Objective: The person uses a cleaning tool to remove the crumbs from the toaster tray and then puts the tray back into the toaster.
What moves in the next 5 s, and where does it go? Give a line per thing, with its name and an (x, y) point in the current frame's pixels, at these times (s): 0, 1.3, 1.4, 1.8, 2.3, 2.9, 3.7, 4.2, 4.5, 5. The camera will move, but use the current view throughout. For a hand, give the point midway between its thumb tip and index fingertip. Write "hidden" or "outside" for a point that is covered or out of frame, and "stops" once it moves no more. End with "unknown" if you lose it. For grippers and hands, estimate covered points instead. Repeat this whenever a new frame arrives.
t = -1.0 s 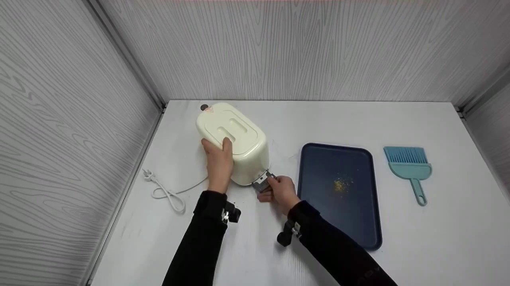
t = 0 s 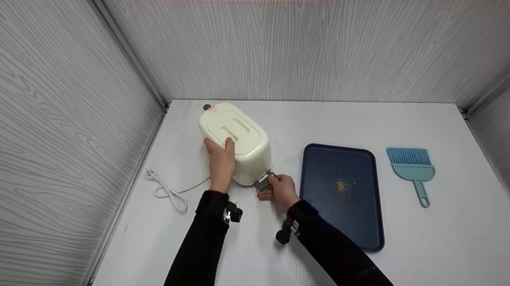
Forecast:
right hand: (265, 174) (263, 172) (263, 172) (263, 171) (263, 171) (269, 160) (261, 162) stops

